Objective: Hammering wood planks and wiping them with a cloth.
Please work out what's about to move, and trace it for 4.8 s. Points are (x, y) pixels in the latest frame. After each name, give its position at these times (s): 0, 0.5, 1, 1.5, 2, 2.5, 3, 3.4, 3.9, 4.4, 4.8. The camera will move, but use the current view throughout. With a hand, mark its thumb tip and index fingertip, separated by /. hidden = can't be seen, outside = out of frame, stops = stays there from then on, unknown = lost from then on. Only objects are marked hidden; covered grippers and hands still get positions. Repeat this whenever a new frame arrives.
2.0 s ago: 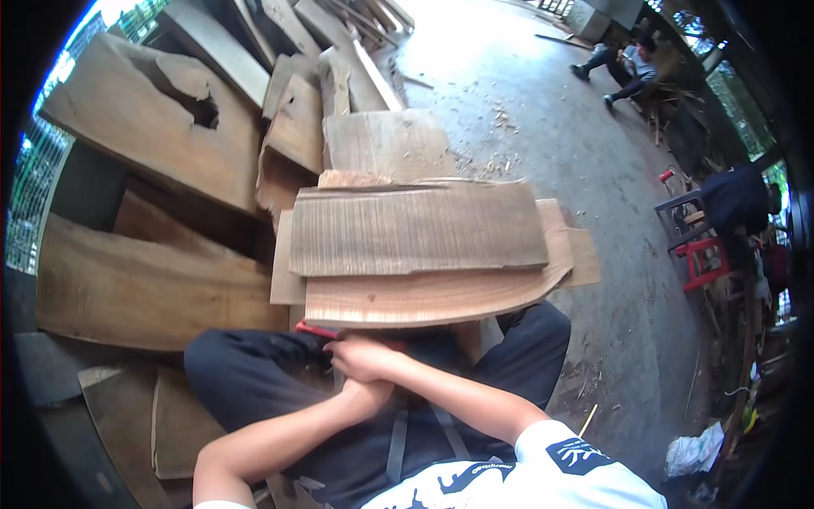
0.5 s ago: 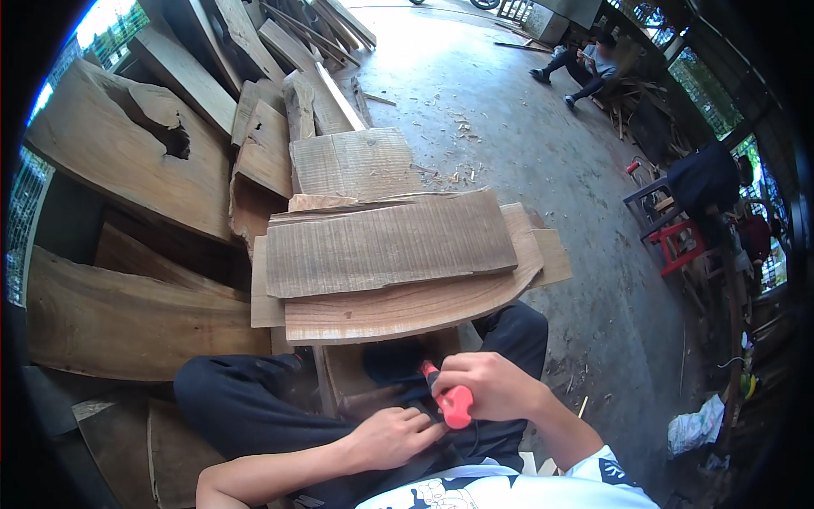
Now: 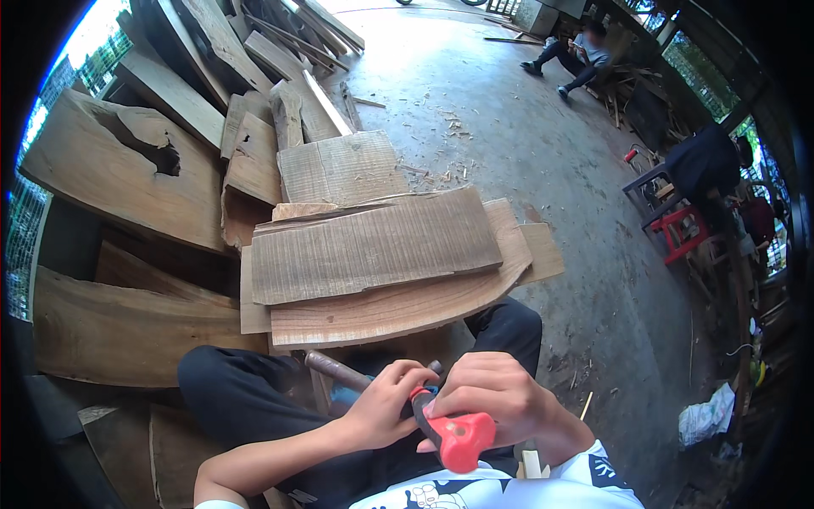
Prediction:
red and black claw hammer: (430, 410) (471, 410) (533, 395) (398, 395) (447, 210) (488, 209) (486, 263) (443, 319) (424, 312) stops
blue cloth: (346, 398) (346, 398) (452, 421) (451, 438) (435, 414) stops
metal chisel: (343, 374) (376, 368) (396, 384) stops
left hand: (430, 414)/(433, 377) (442, 413)/(452, 389) (464, 431)/(468, 373) (427, 431)/(441, 402) outside (527, 483)/(532, 464) (560, 468)/(556, 458) (468, 300)/(459, 292) (353, 249)/(351, 233) (317, 237)/(314, 202) (363, 251)/(354, 211)
right hand: (438, 440)/(435, 410) (490, 458)/(506, 413) (535, 452)/(569, 364) (391, 382)/(423, 361) (517, 184)/(520, 184) (579, 192)/(569, 191) (552, 308)/(545, 308) (456, 384)/(448, 384) (446, 304)/(461, 285) (489, 322)/(504, 314) (405, 344)/(435, 337)

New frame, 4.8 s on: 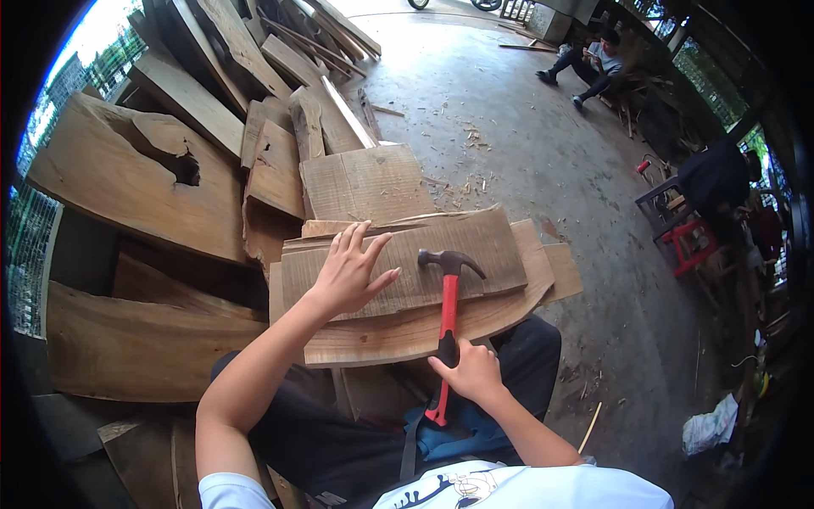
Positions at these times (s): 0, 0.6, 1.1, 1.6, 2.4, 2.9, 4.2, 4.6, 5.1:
red and black claw hammer: (448, 331) (460, 323) (595, 227) (471, 292) (482, 312) (535, 278) (493, 352) (523, 329) (513, 322)
left hand: (397, 273)/(386, 232) (388, 253)/(378, 226) (382, 245)/(369, 220) (370, 236)/(361, 215) stops
right hand: (433, 362)/(461, 355) (445, 339)/(447, 338) (625, 216)/(582, 205) (468, 296)/(473, 313) (488, 314)/(480, 334) (543, 287)/(525, 301) (493, 365)/(500, 381) (521, 349)/(522, 368) (514, 337)/(512, 360)

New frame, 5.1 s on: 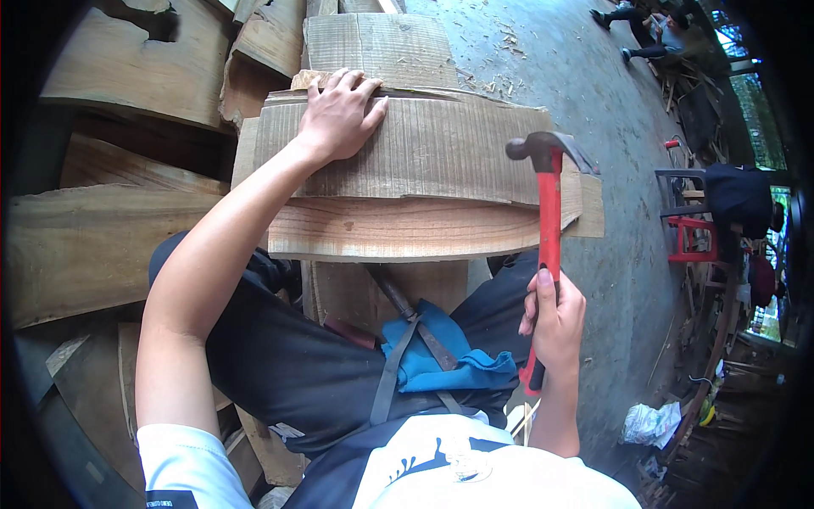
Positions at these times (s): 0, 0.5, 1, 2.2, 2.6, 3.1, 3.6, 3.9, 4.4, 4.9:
red and black claw hammer: (548, 248) (512, 223) (507, 174) (550, 188) (563, 183) (601, 196) (589, 225) (581, 257) (559, 274) (539, 268)
right hand: (542, 267)/(527, 292) (512, 225)/(506, 253) (511, 175)/(502, 202) (550, 189)/(538, 211) (554, 187)/(548, 206) (594, 193)/(579, 209) (579, 219)/(571, 235) (571, 257)/(565, 276) (556, 272)/(547, 290) (532, 276)/(522, 296)

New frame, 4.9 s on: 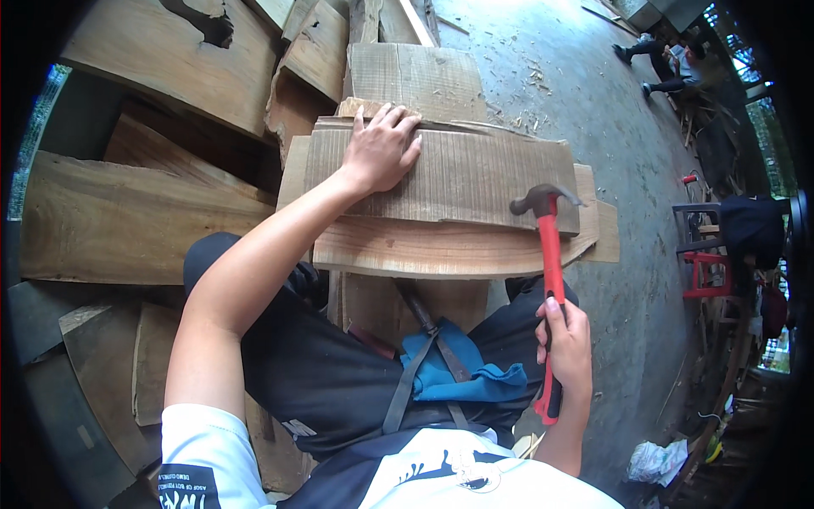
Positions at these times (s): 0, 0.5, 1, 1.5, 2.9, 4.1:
red and black claw hammer: (553, 290) (480, 244) (411, 284) (427, 242) (362, 228) (275, 225)
left hand: (419, 140)/(415, 116) (436, 182)/(424, 153) (442, 334)/(430, 334) (455, 294)/(437, 312) (407, 288)/(393, 306) (312, 267)/(309, 286)
right hand: (546, 296)/(536, 316) (485, 254)/(465, 275) (512, 188)/(501, 198) (505, 135)/(503, 125) stops

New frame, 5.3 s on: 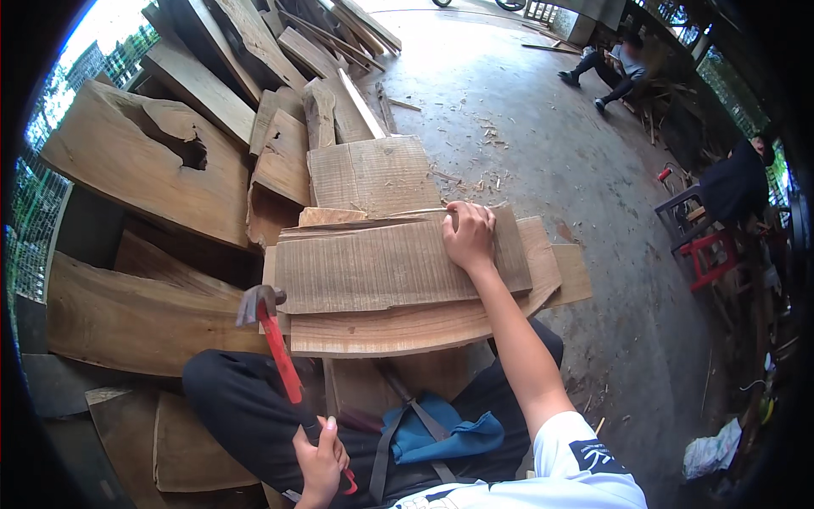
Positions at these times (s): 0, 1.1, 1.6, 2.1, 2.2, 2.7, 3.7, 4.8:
red and black claw hammer: (293, 384) (354, 388) (374, 377) (366, 329) (366, 326) (363, 364) (307, 359) (372, 366)
left hand: (331, 419)/(329, 428) (382, 426)/(375, 436) (397, 410)/(389, 422) (394, 368)/(385, 381) (392, 360)/(384, 372) (383, 395)/(376, 409) (329, 387)/(327, 401) (391, 405)/(382, 418)

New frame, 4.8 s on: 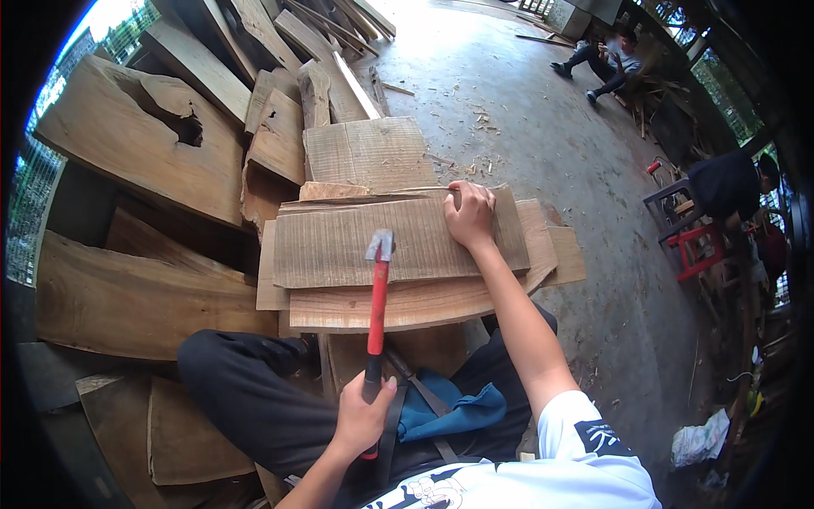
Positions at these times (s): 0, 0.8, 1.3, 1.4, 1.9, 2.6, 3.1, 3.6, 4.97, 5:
red and black claw hammer: (375, 341) (328, 299) (326, 314) (330, 327) (401, 373) (419, 364) (421, 350) (403, 341) (387, 351) (387, 351)
blue cloth: (448, 408) (448, 408) (448, 408) (448, 408) (432, 416) (433, 426) (438, 430) (431, 422) (481, 195) (463, 198)
left hand: (395, 380)/(386, 394) (356, 330)/(349, 344) (355, 348)/(348, 361) (353, 371)/(344, 382) (368, 417)/(352, 403) (391, 388)/(377, 363) (389, 367)/(393, 333) (373, 352)/(382, 315) (397, 212)/(387, 192) (396, 212)/(388, 191)
right hand: (451, 195)/(453, 186) (460, 196)/(452, 188) (457, 194)/(452, 187) (460, 202)/(454, 195) (462, 431)/(473, 402) (455, 464)/(457, 449) (452, 467)/(463, 431) (465, 449)/(466, 433) (479, 200)/(490, 191) (458, 206)/(468, 194)

